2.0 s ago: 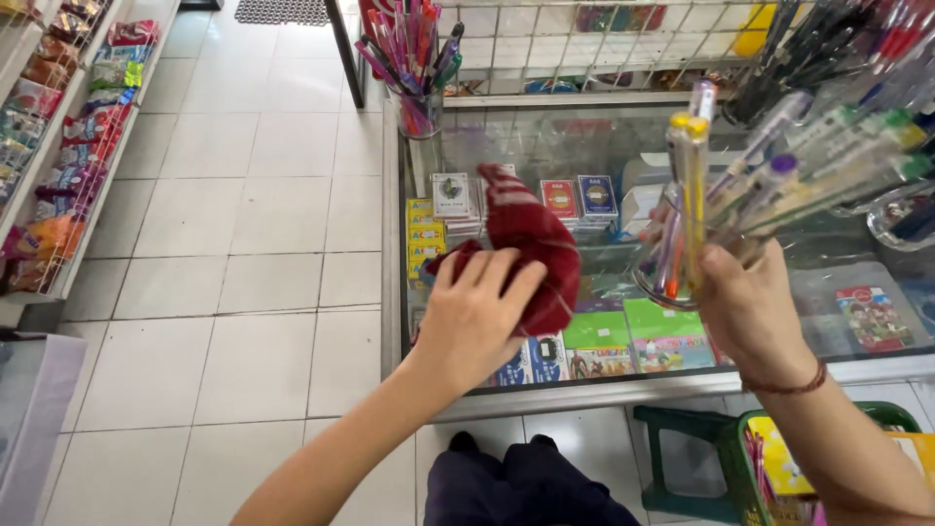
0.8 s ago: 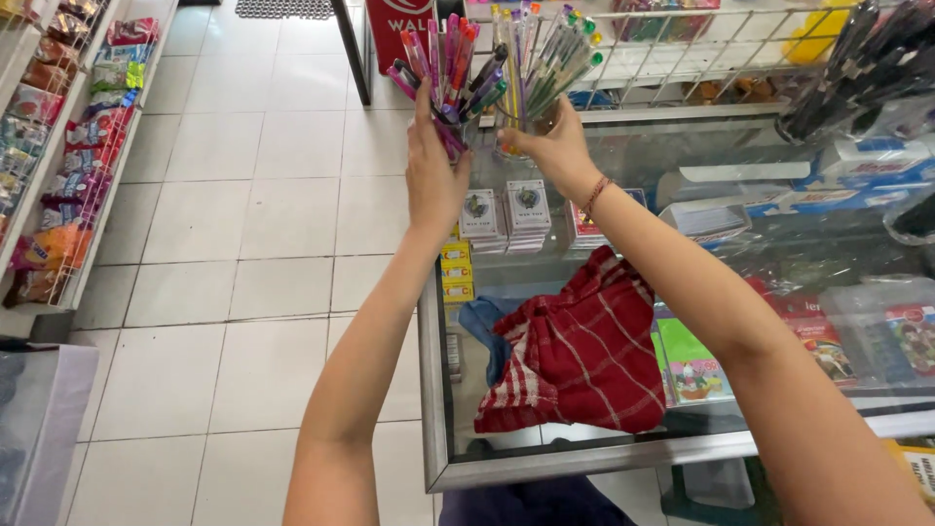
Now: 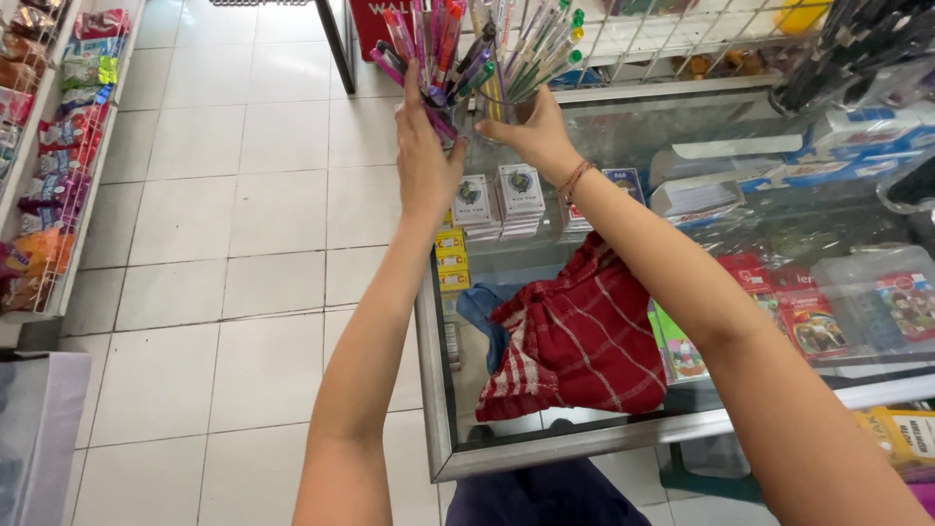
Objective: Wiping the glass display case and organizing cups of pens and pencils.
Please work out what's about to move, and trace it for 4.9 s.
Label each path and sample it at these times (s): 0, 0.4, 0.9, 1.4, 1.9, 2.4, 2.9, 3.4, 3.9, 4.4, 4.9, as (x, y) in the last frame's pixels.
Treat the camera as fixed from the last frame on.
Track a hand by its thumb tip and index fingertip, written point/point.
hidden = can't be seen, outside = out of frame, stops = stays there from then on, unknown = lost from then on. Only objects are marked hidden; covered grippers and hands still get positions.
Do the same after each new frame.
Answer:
red plaid cloth: (581, 339) (581, 339) (581, 339) (581, 339) (581, 339) (581, 339) (581, 339) (581, 339) (581, 339) (771, 344) (882, 369)
blue cloth: (482, 317) (482, 317) (482, 317) (482, 317) (482, 317) (482, 317) (482, 317) (482, 317) (482, 317) (482, 317) (551, 336)
clear cup of yellow, purple and green-capped pens: (510, 80) (525, 85) (615, 78) (629, 88) stops
glass of dark green and blue pencils: (909, 187) (909, 187) (909, 187) (909, 187) (909, 187) (909, 187) (906, 159) (899, 231) (884, 311) (882, 336) (847, 350)
left hand: (460, 141)/(405, 64) (457, 143)/(408, 63) (465, 142)/(414, 65) (462, 150)/(420, 113) (788, 242)/(825, 203) (908, 283)/outside outside outside (786, 368)/(795, 301) (783, 409)/(795, 383) (590, 372)/(581, 325)
right hand: (481, 126)/(506, 84) (495, 125)/(521, 79) (575, 119)/(603, 83) (614, 148)/(658, 84) outside outside outside outside outside/(927, 308) outside/(909, 344) (927, 455)/(854, 359)

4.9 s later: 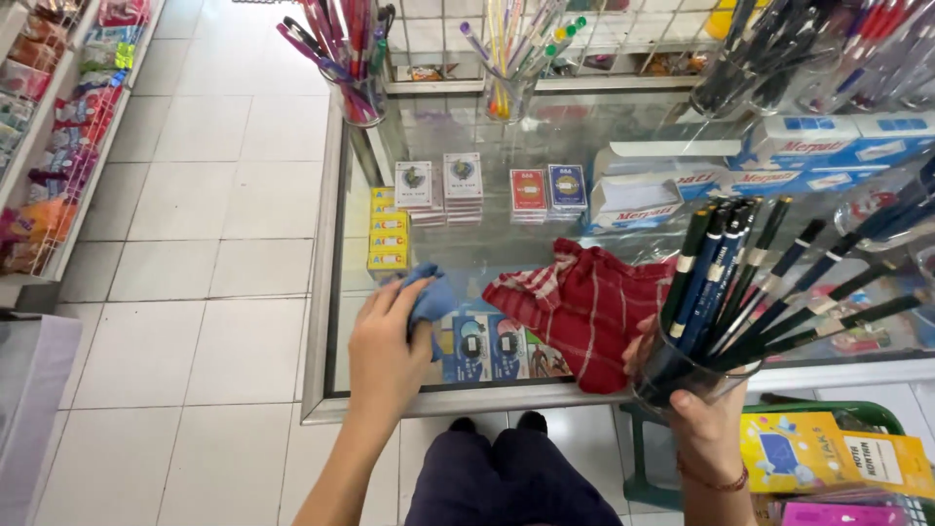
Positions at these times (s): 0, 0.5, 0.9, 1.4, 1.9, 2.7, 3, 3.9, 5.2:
blue cloth: (428, 297) (510, 353) (549, 413) (454, 454) (495, 466) (552, 453) (581, 405) (742, 431) (528, 308)
glass of dark green and blue pencils: (709, 333) (582, 312) (582, 291) (523, 354) (587, 351) (599, 353) (659, 392) (823, 414) (818, 351)
left hand: (430, 321)/(430, 279) (540, 382)/(506, 287) (564, 461)/(577, 441) (478, 467)/(438, 397) (508, 472)/(494, 424) (560, 462)/(542, 370) (594, 438)/(596, 379) (724, 439)/(701, 383) (519, 297)/(453, 271)
right hand: (674, 398)/(660, 322) (574, 385)/(581, 272) (623, 378)/(580, 282) (595, 427)/(550, 312) (625, 456)/(549, 347) (609, 478)/(647, 337) outside/(672, 368) outside/(856, 420) (841, 439)/(855, 359)

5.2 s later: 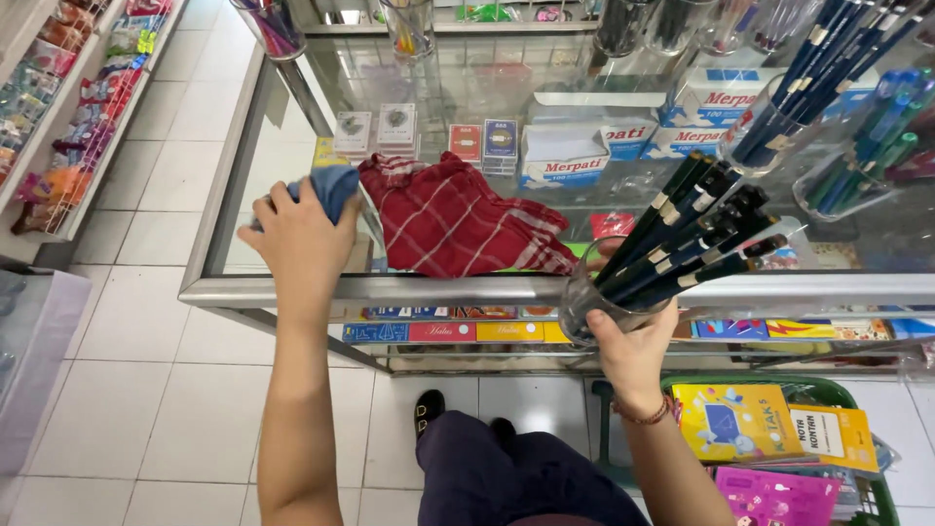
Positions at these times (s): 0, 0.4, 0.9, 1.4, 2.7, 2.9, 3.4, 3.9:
red plaid cloth: (456, 219) (490, 220) (598, 267) (635, 379) (617, 312) (605, 312) (609, 291) (556, 276)
blue cloth: (324, 193) (323, 215) stops
glass of dark green and blue pencils: (643, 266) (634, 270) (653, 239) (660, 279) (698, 298) (676, 265) (676, 288) (621, 298)
left hand: (357, 203)/(302, 180) (489, 238)/(439, 172) (603, 367)/(573, 281) (632, 444)/(635, 426) (585, 393)/(566, 306) (589, 387)/(563, 320) (556, 329)/(560, 273) (521, 281)/(537, 257)
right hand: (586, 311)/(625, 250) (591, 313)/(620, 254) (618, 336)/(628, 244) (641, 322)/(645, 248) (738, 330)/(709, 262) (688, 325)/(682, 282) (608, 381)/(640, 271) (538, 328)/(624, 243)

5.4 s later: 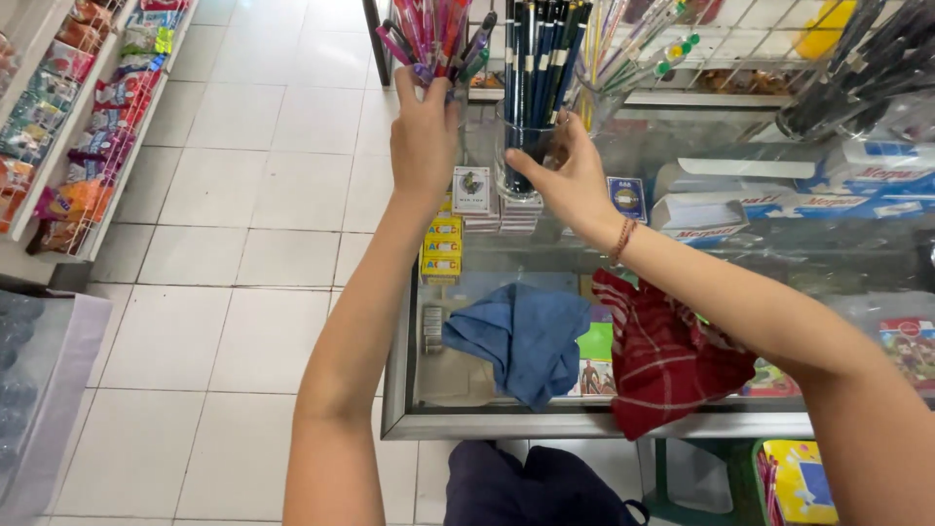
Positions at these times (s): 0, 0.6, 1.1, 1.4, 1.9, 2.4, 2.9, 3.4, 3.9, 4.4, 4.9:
blue cloth: (522, 339) (522, 339) (522, 339) (522, 339) (522, 339) (522, 339) (522, 339) (522, 339) (522, 339) (522, 339) (493, 345)
clear cup of yellow, purple and green-capped pens: (606, 80) (606, 80) (606, 80) (606, 80) (605, 86) (661, 91) (646, 105) stops
glass of dark green and blue pencils: (532, 124) (522, 88) (503, 71) (492, 86) stops
left hand: (449, 104)/(445, 87) (443, 107)/(442, 85) (441, 109)/(438, 84) (440, 106)/(438, 82) (442, 104)/(442, 79) (441, 109)/(441, 86) (432, 119)/(439, 99) (431, 133)/(439, 109) (434, 133)/(438, 105) (544, 195)/(524, 161) (554, 379)/(558, 308)
right hand: (509, 158)/(533, 119) (492, 114)/(536, 65) (473, 96)/(521, 44) (489, 139)/(543, 88) (578, 113)/(657, 49) (617, 105)/(664, 75) (671, 135)/(756, 85) outside outside (849, 261)/outside (874, 377)/(891, 274)

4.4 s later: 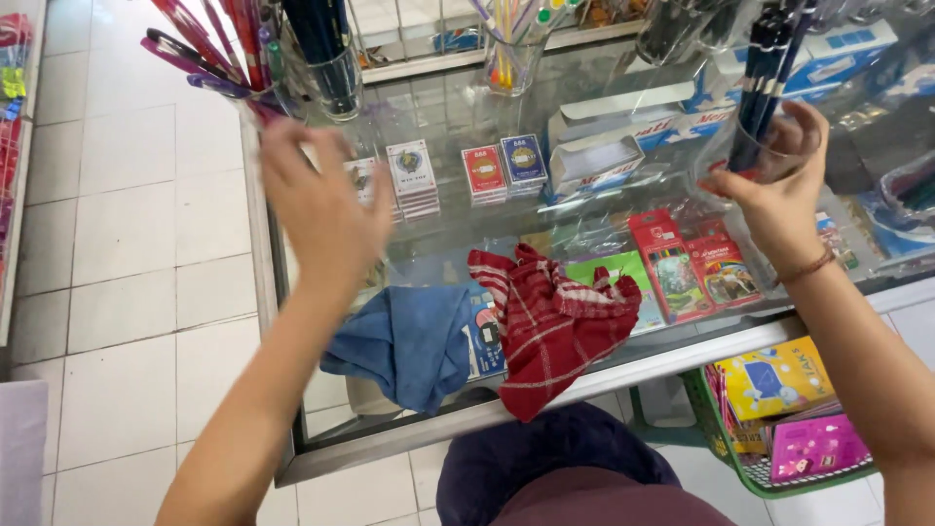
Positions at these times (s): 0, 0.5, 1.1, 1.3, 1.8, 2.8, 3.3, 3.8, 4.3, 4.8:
blue cloth: (405, 343) (379, 342) (493, 400) (508, 454) outside outside outside outside outside (648, 476)
clear cup of blue pencils: (760, 131) (721, 231) (579, 340) (581, 352) (589, 402) (637, 403) (692, 420) (720, 429) (665, 423) (682, 415)
left hand: (389, 178)/(352, 148) (447, 360)/(430, 291) (516, 457)/(481, 350) (525, 505)/(490, 412) outside outside outside/(650, 473) outside/(705, 486) outside/(642, 467) (674, 510)/(645, 405)
right hand: (711, 176)/(784, 106) (714, 294)/(724, 188) (555, 468)/(571, 306) (550, 459)/(568, 312) (606, 376)/(515, 367) (662, 478)/(620, 348) outside/(739, 396) outside/(744, 387) outside/(737, 376) (747, 465)/(656, 381)

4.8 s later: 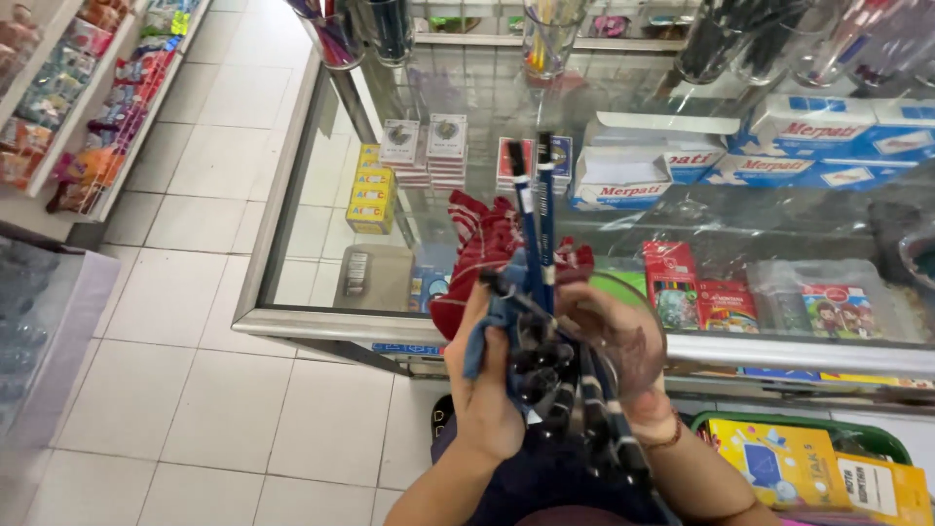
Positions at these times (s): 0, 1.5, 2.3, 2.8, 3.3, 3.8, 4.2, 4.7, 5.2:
red plaid cloth: (479, 251) (479, 251) (570, 260) (596, 263) (573, 312) (591, 327) (537, 303) (525, 279) (581, 287)
blue cloth: (492, 319) (491, 321) (377, 233) stops
clear cup of blue pencils: (587, 343) (695, 280) (680, 252) (666, 226) (655, 265) (619, 237) (619, 258) (619, 268) (683, 236)
left hand: (488, 326)/(517, 273) (472, 311)/(473, 291) (547, 308)/(552, 245) (631, 336)/(572, 242) (584, 365)/(541, 291) (589, 365)/(544, 283) (547, 342)/(548, 304) (523, 316)/(529, 267) (587, 304)/(571, 257)
right hand: (594, 350)/(557, 288) (626, 326)/(690, 237) (665, 305)/(677, 230) (621, 321)/(649, 224) (704, 329)/(646, 215) (629, 288)/(620, 214) (690, 313)/(655, 234) (607, 361)/(605, 220) (643, 261)/(689, 188)

